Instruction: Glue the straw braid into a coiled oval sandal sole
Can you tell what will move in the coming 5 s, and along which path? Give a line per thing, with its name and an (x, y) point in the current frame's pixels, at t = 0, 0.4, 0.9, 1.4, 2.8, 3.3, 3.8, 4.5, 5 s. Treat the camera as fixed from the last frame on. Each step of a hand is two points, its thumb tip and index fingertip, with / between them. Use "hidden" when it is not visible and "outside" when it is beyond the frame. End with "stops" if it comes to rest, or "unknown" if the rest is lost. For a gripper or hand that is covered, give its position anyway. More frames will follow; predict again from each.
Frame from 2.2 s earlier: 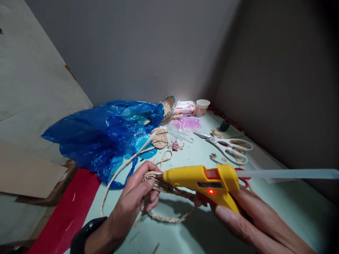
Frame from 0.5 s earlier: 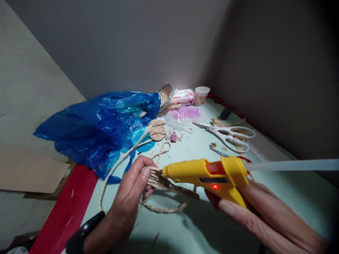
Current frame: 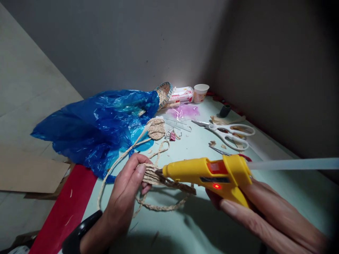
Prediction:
yellow hot glue gun: (210, 174) (212, 174) (215, 171) (215, 174) (220, 171) (224, 150) (208, 159) (218, 165) (218, 165)
coiled straw braid sole: (156, 178) (154, 174) (155, 173) (153, 171) (145, 166) (143, 158) (137, 159) (155, 177) (158, 182)
left hand: (146, 162)/(152, 170) (143, 159)/(148, 166) (143, 159)/(147, 165) (140, 157)/(146, 164) (134, 154)/(137, 157) (131, 149)/(130, 152) (122, 148)/(124, 155) (148, 162)/(151, 171) (151, 164)/(154, 168)
right hand: (221, 200)/(205, 188) (224, 202)/(204, 183) (226, 202)/(209, 187) (227, 203)/(208, 187) (234, 205)/(216, 187) (234, 163)/(216, 175) (211, 164)/(211, 178) (167, 184)/(159, 168) (177, 186)/(166, 183)

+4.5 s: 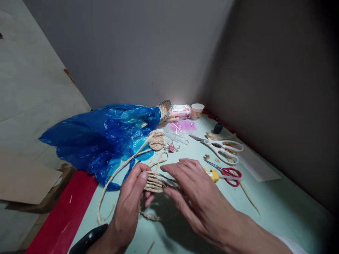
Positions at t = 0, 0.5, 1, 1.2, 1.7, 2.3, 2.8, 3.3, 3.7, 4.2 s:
coiled straw braid sole: (156, 182) (158, 187) (156, 189) (157, 188) (161, 185) (158, 191) (159, 192) stops
left hand: (151, 168)/(152, 177) (153, 171)/(155, 175) (152, 170)/(154, 177) (153, 171)/(155, 176) (157, 173)/(156, 175) (157, 173)/(154, 175) (161, 176)/(159, 180) (160, 176)/(156, 177) (160, 177)/(157, 177) (165, 179)/(160, 179)
right hand: (166, 187)/(160, 174) (174, 190)/(165, 188) (162, 196)/(161, 187) (167, 195)/(163, 185) (171, 192)/(165, 184) (169, 198)/(162, 188) (168, 199)/(160, 189) (168, 200)/(162, 189) (168, 200)/(164, 193) (168, 197)/(162, 190)

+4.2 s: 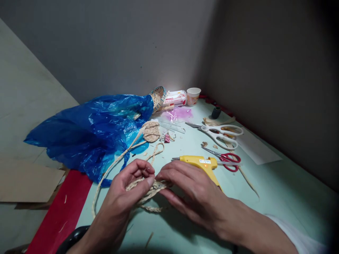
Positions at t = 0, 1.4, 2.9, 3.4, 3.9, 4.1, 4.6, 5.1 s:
coiled straw braid sole: (153, 188) (154, 187) (146, 166) (145, 168) (145, 170) (154, 176) (161, 184) (167, 189)
left hand: (157, 173)/(153, 173) (154, 174)/(150, 173) (156, 168)/(154, 165) (155, 166)/(154, 166) (158, 170)/(155, 173) (165, 175)/(163, 179) (173, 184)/(170, 196) (178, 190)/(173, 204)
right hand: (162, 192)/(155, 185) (162, 190)/(160, 183) (165, 171)/(156, 174) (164, 173)/(156, 177) (164, 178)/(158, 187) (166, 169)/(160, 172) (163, 175)/(165, 182) (165, 175)/(166, 177)

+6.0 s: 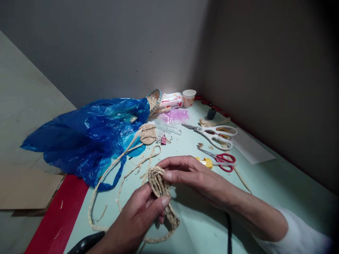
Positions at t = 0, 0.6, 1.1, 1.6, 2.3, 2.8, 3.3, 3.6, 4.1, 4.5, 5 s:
coiled straw braid sole: (162, 191) (165, 195) (161, 192) (169, 199) (151, 179) (148, 172) (150, 178) (155, 187) (157, 194) (157, 192) (154, 182)
left hand: (170, 194)/(167, 202) (172, 196)/(167, 207) (171, 195)/(168, 202) (180, 203)/(173, 212) (164, 182)/(162, 183) (149, 172)/(150, 164) (146, 168)/(147, 165) (151, 175)/(150, 179) (153, 180)/(151, 184) (153, 177)/(151, 179) (149, 172)/(146, 171)
right hand: (163, 177)/(156, 174) (190, 136)/(184, 139) (178, 141)/(189, 162) (159, 175)/(156, 168) (166, 167)/(161, 166) (166, 181)/(167, 186) (170, 184)/(168, 188) (169, 184)/(167, 191) (170, 185)/(165, 190) (201, 158)/(200, 168) (203, 185)/(211, 185)

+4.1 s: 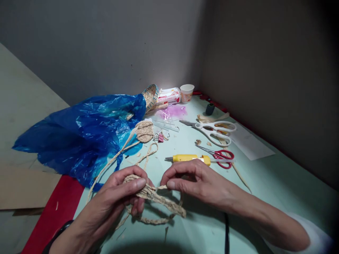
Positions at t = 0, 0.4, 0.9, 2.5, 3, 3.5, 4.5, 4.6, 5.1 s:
yellow hot glue gun: (195, 159) (195, 159) (195, 159) hidden hidden (195, 173) (189, 170) (189, 170) (193, 171)
coiled straw braid sole: (153, 194) (154, 192) (150, 181) (138, 179) stops
left hand: (149, 180)/(147, 184) (149, 177)/(147, 179) (144, 171)/(142, 170) (135, 166)/(133, 172) (134, 167)/(138, 173) (135, 167)/(135, 172) stops
right hand: (166, 185)/(161, 190) (198, 156)/(197, 166) (201, 182)/(209, 182) unknown

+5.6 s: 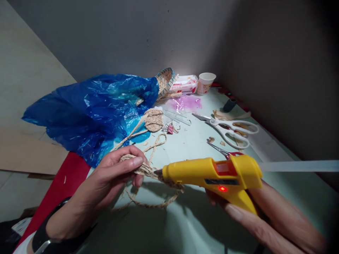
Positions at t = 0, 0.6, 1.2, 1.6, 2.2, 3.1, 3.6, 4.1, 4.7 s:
yellow hot glue gun: (217, 176) (216, 175) (219, 175) (221, 175) (226, 174) (230, 173) hidden hidden (207, 179)
coiled straw braid sole: (148, 171) (148, 169) (147, 168) (147, 167) (146, 165) (144, 162) (142, 162) (137, 154) (132, 172)
left hand: (146, 159)/(143, 163) (145, 157)/(142, 161) (145, 156)/(140, 160) (143, 155)/(140, 159) (141, 153)/(138, 157) (139, 152)/(135, 153) (133, 150)/(131, 150) (129, 144)/(125, 143) (122, 156)/(125, 156)
right hand: (226, 204)/(210, 186) (229, 207)/(213, 189) (229, 206)/(213, 189) (231, 203)/(215, 185) (237, 202)/(219, 187) (240, 204)/(224, 188) unknown

